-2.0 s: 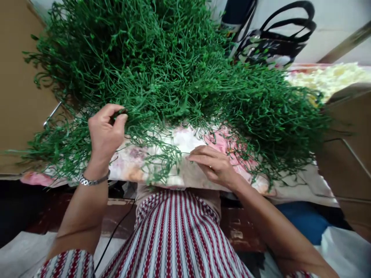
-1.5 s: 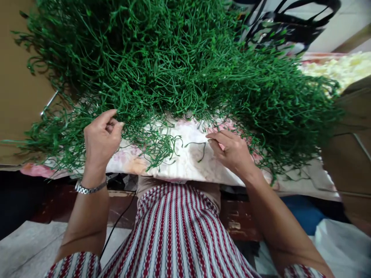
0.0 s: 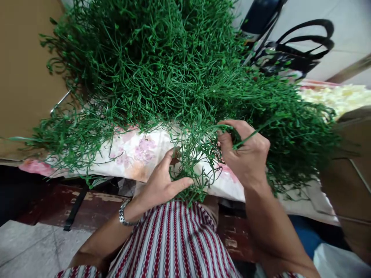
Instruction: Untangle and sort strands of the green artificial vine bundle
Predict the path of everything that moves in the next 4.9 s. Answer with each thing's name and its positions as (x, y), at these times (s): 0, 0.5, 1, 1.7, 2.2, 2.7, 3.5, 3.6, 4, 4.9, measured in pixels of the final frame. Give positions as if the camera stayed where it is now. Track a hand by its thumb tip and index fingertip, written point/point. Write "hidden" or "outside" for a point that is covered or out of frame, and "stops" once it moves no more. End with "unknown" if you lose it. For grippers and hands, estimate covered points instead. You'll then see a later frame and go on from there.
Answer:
tangled clump of green plastic stems: (195, 161) (172, 152) (198, 168) (199, 166) (199, 166) (199, 166) (160, 141) (158, 140) (165, 144) (159, 149)
small bunch of green vine strands: hidden hidden hidden hidden hidden (301, 115) (315, 136) (317, 139) (227, 153) (208, 172)
left hand: (190, 178)/(183, 150) (147, 139)/(142, 139) (76, 117)/(69, 121) (174, 151)/(185, 143) (176, 152)/(180, 152) (153, 148)/(156, 150) (172, 155)/(174, 154) (164, 147)/(164, 147) (164, 147)/(169, 142) (197, 171)/(201, 170)
right hand: (222, 131)/(218, 125) (246, 137)/(241, 126) (256, 147)/(256, 140) (233, 157)/(231, 143) (207, 141)/(203, 142) (316, 130)/(316, 126) unknown

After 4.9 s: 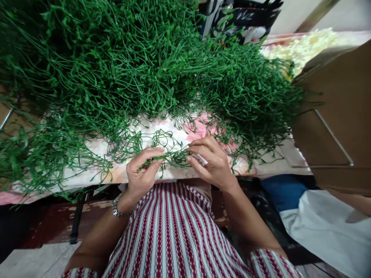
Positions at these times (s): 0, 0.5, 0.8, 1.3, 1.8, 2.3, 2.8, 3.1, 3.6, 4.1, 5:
small bunch of green vine strands: (173, 157) (170, 158) (164, 159) (164, 158) (166, 162) (166, 165) (168, 167) (168, 170) (160, 178) (161, 163) (156, 162)
left hand: (161, 159)/(163, 156) (166, 166)/(173, 163) (156, 154)/(156, 154) (161, 159)/(164, 152) (163, 161)/(165, 162) (163, 161)/(161, 169) (161, 163)/(165, 169) (160, 165)/(161, 174) (151, 169)/(155, 181) (161, 153)/(167, 154) (152, 149)/(152, 150)
right hand: (191, 157)/(188, 153) (176, 159)/(178, 160) (172, 159)/(174, 144) (177, 156)/(172, 154) (172, 161)/(165, 160) (166, 166)/(165, 159) (172, 165)/(169, 163) (171, 167)/(171, 171) (185, 161)/(185, 166) (171, 157)/(173, 148) (170, 164)/(170, 161)

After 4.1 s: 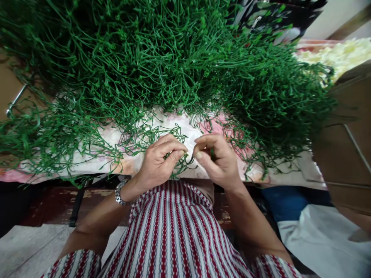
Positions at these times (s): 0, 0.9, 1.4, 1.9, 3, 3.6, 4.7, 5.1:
small bunch of green vine strands: (182, 162) (175, 160) (189, 157) (185, 165) (184, 149) (195, 150) (192, 160) (195, 160)
left hand: (183, 151)/(189, 153) (172, 146)/(172, 147) (186, 156)/(189, 153) (184, 160)/(185, 166) (166, 166)/(178, 178) (202, 135)/(208, 135) (185, 156)/(188, 161) (187, 158)/(189, 162)
right hand: (193, 157)/(195, 148) (188, 163)/(191, 161) (191, 159)/(191, 157) (188, 163)/(190, 149) (255, 152)/(247, 152) (195, 147)/(196, 149) (191, 161)/(191, 156) (192, 160)/(190, 159)

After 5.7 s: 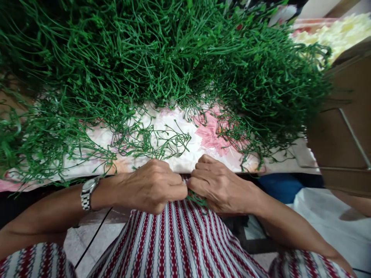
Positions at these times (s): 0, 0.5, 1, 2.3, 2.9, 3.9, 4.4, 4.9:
small bunch of green vine strands: (192, 195) (183, 180) (182, 181) (168, 155) (167, 163) (169, 160) (169, 168) (157, 173)
left hand: (167, 184)/(167, 197) (155, 169)/(158, 179) (171, 174)/(175, 176) (172, 151)/(169, 153) (172, 154)/(169, 159) (168, 156)/(166, 164) (167, 160)/(163, 171) (164, 160)/(165, 169)
right hand: (197, 184)/(200, 193) (228, 151)/(227, 154) (203, 134)/(202, 122) (175, 155)/(174, 150) (177, 160)/(178, 157) (180, 157)/(175, 153) (182, 163)/(186, 166) (208, 156)/(205, 160)

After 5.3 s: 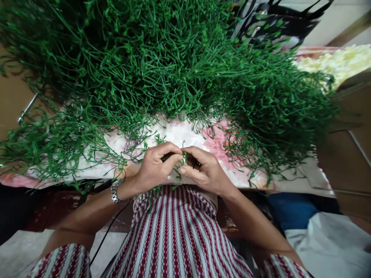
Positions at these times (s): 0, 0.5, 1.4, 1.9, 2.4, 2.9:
small bunch of green vine strands: (179, 164) (183, 195) (183, 155) (182, 162) (167, 167) (175, 169)
left hand: (181, 156)/(182, 159) (174, 190)/(171, 202) (194, 143)/(193, 149) (184, 152)/(185, 159) (170, 157)/(172, 162) (194, 148)/(197, 148)
right hand: (178, 168)/(178, 156) (196, 195)/(197, 200) (211, 156)/(207, 135) (187, 160)/(188, 162) (226, 165)/(225, 170) (182, 167)/(183, 164)

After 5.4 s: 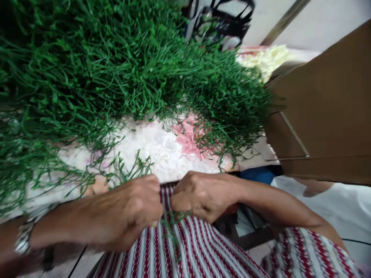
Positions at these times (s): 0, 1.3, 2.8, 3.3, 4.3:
small bunch of green vine strands: (172, 222) (132, 174) (144, 163) (157, 177) (115, 181)
right hand: (186, 205)/(197, 213) (218, 127)/(228, 117) (150, 165)/(153, 166) (155, 175)/(163, 179) (184, 156)/(181, 159)

